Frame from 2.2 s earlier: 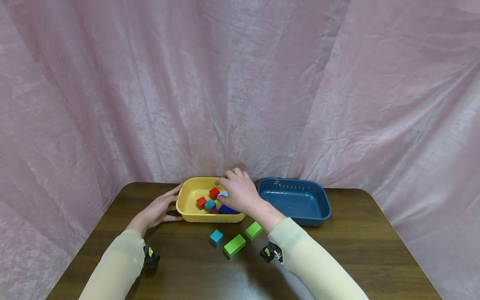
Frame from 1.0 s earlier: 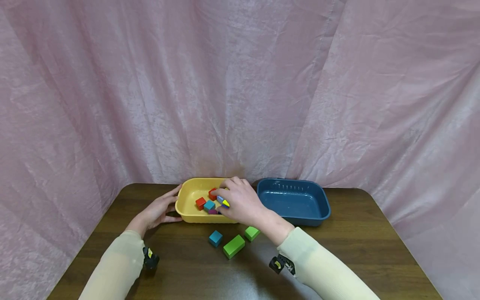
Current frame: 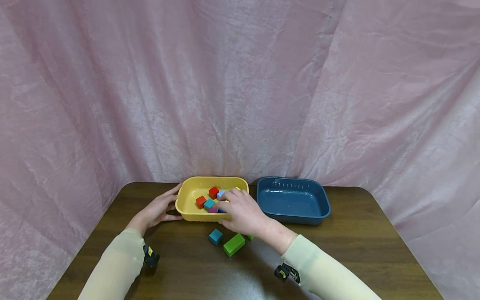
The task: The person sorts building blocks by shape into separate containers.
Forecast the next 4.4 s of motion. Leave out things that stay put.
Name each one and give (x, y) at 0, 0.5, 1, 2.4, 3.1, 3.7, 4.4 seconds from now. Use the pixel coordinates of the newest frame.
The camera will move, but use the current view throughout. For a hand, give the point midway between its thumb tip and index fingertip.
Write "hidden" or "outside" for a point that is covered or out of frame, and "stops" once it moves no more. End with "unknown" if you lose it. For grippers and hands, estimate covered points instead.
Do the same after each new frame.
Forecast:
teal cube block: (215, 237) (215, 237) (215, 237) (213, 239) (212, 237) (210, 221) (211, 206)
right hand: (214, 215) (215, 224) (212, 235) (210, 236) (210, 233) (210, 221) (214, 206)

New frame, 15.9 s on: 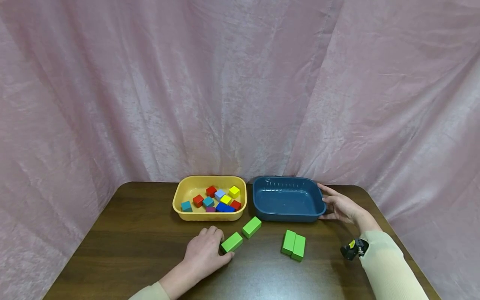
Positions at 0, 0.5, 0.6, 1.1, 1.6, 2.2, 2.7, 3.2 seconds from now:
green rectangular block: (233, 243) (232, 243) (232, 243) (239, 247) (244, 232) (252, 211) (259, 198) (262, 194)
left hand: (226, 247) (224, 247) (224, 247) (230, 249) (236, 233) (243, 213) (250, 199) (255, 194)

